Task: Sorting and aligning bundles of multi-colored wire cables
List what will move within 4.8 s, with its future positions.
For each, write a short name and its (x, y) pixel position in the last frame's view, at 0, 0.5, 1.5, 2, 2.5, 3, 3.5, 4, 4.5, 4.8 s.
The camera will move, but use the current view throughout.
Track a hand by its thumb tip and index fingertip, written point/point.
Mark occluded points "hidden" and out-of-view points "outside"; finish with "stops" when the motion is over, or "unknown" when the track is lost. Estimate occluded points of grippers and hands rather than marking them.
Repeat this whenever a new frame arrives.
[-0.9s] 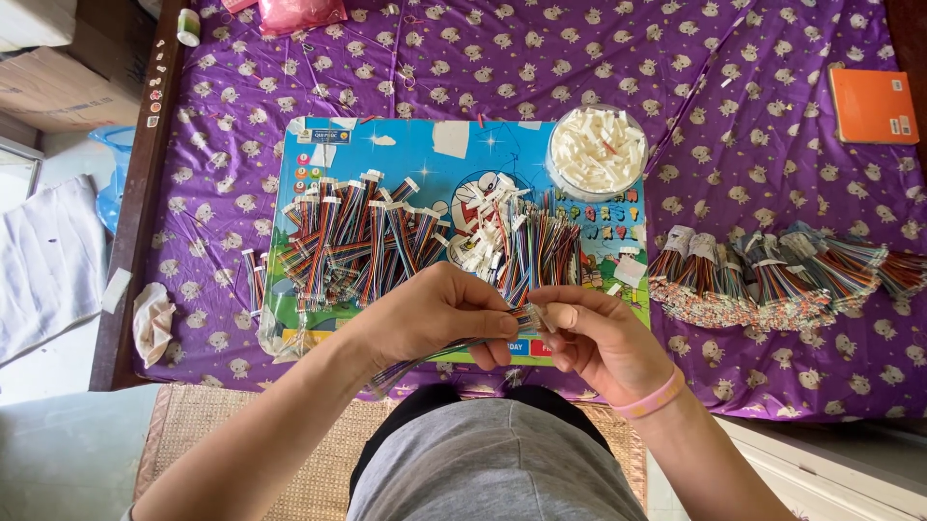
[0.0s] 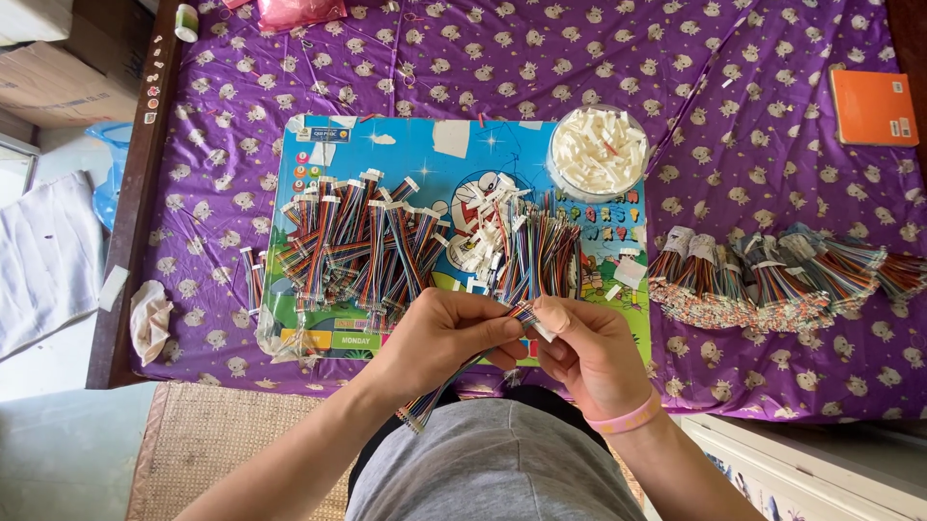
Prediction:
multi-colored wire cable bundle with white connectors: (466, 362) (472, 362) (468, 350) (447, 358) (450, 350) (448, 351) (447, 351) (445, 354) stops
left hand: (520, 329)/(529, 334) (528, 332)/(537, 340) (520, 318)/(524, 330) (510, 348)/(516, 349) (521, 353)/(529, 351) (518, 353)/(526, 351) (518, 354)/(526, 354) (516, 359)/(524, 359) (515, 361)/(524, 359) (512, 352)/(521, 353)
right hand: (541, 309)/(530, 313) (538, 302)/(530, 314) (550, 290)/(528, 315) (548, 316)/(530, 279) (555, 337)/(537, 318) (557, 335)/(537, 316) (556, 340)/(536, 321) (550, 348)/(531, 329) (551, 349)/(532, 328) (548, 341)/(531, 321)

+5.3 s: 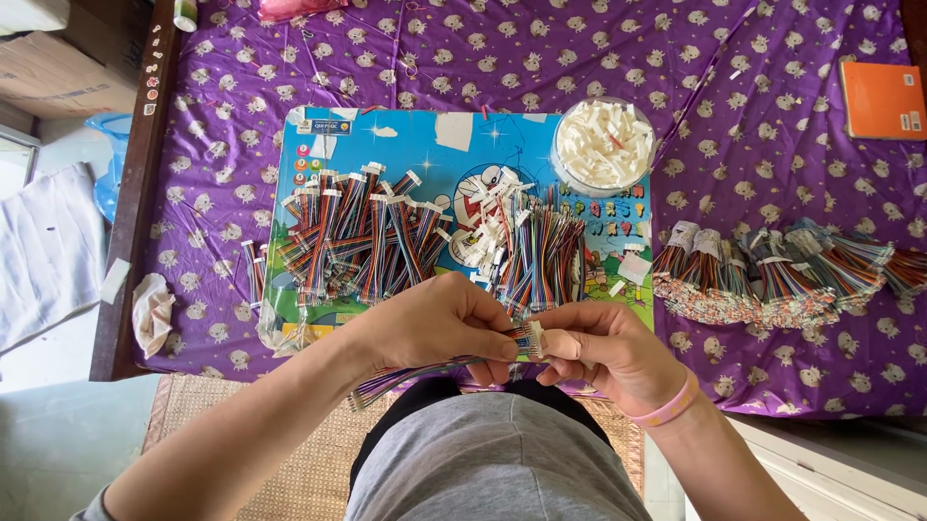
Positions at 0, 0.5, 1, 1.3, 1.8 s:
multi-colored wire cable bundle with white connectors: (443, 363) (441, 368) (443, 361) (438, 360) (408, 258)
left hand: (515, 354)/(524, 355) (518, 352)/(520, 367) (502, 340)/(485, 370) (506, 340)/(495, 366) (393, 242)/(425, 243)
right hand: (548, 345)/(532, 327) (521, 348)/(519, 334) (522, 340)/(524, 332) (521, 339)/(512, 325) (533, 300)/(558, 296)

